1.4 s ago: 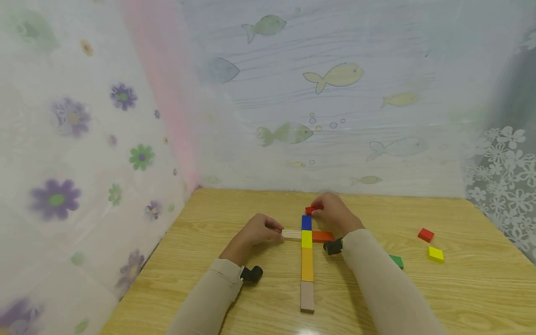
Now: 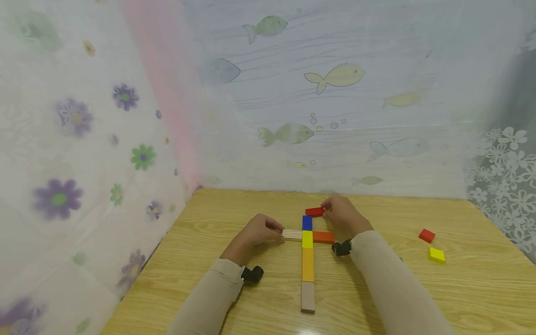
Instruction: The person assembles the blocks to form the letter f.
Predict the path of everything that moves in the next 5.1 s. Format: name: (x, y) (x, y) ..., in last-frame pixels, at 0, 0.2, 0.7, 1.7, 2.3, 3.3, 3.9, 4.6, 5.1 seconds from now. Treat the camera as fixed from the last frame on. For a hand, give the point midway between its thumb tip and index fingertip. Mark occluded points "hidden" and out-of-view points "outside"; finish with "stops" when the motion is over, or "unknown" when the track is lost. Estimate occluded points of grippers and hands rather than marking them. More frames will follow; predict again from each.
right hand: (320, 210) (320, 211) (319, 211) (340, 208) (369, 208) (414, 219) (422, 232) stops

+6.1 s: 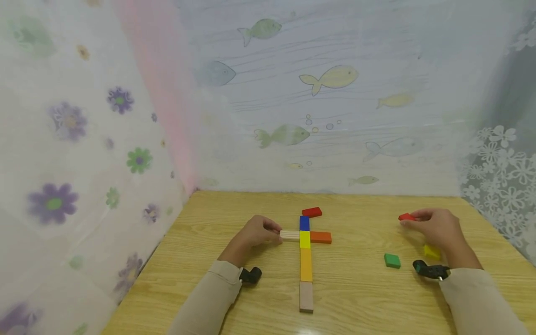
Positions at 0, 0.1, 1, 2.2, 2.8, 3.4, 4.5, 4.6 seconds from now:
small red square block: (407, 218) (403, 216) (384, 204) (348, 198) (336, 203) (330, 208) stops
right hand: (403, 219) (400, 217) (380, 205) (346, 199) (335, 204) (329, 208) (326, 210) (326, 210)

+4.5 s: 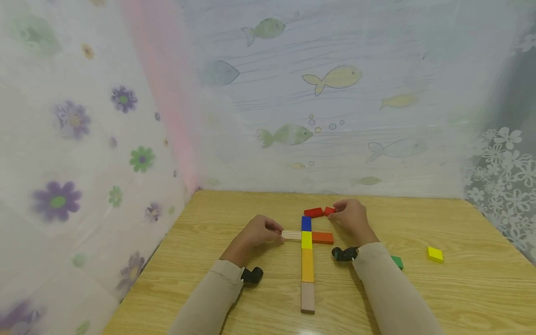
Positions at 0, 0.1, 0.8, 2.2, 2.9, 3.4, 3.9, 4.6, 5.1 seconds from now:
right hand: (328, 211) (328, 211) (328, 212) (347, 216) (355, 224) (366, 238) (384, 250) (391, 259) (393, 261)

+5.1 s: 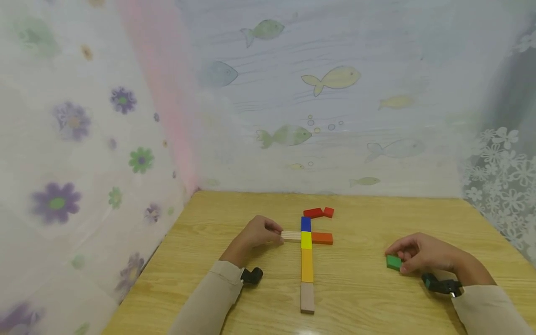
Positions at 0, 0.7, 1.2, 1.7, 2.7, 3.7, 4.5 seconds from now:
green square block: (394, 262) (391, 259) (388, 246) (371, 238) (370, 238) (358, 220) (347, 212)
right hand: (391, 260) (390, 255) (385, 244) (382, 243) (369, 239) (358, 224) (345, 217)

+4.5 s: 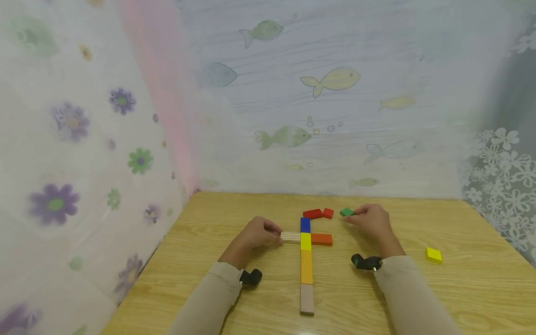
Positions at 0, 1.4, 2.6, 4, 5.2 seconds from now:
right hand: (345, 217) (338, 222) (338, 223) (347, 222) (415, 238)

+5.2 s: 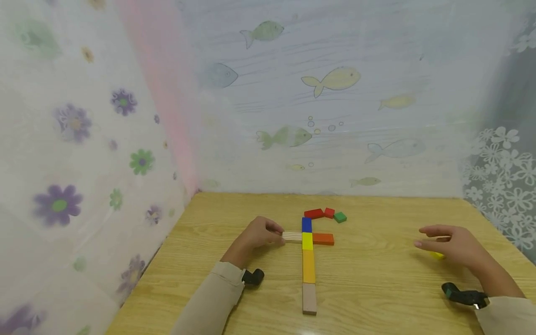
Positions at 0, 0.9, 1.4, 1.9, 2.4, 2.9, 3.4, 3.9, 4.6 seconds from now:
yellow square block: (438, 255) (439, 251) (437, 249) (431, 248) (418, 238) (397, 227) (381, 221) (366, 219) (354, 219)
right hand: (416, 237) (434, 248) (434, 248) (429, 247) (417, 238) (396, 227) (379, 222) (365, 220) (352, 219)

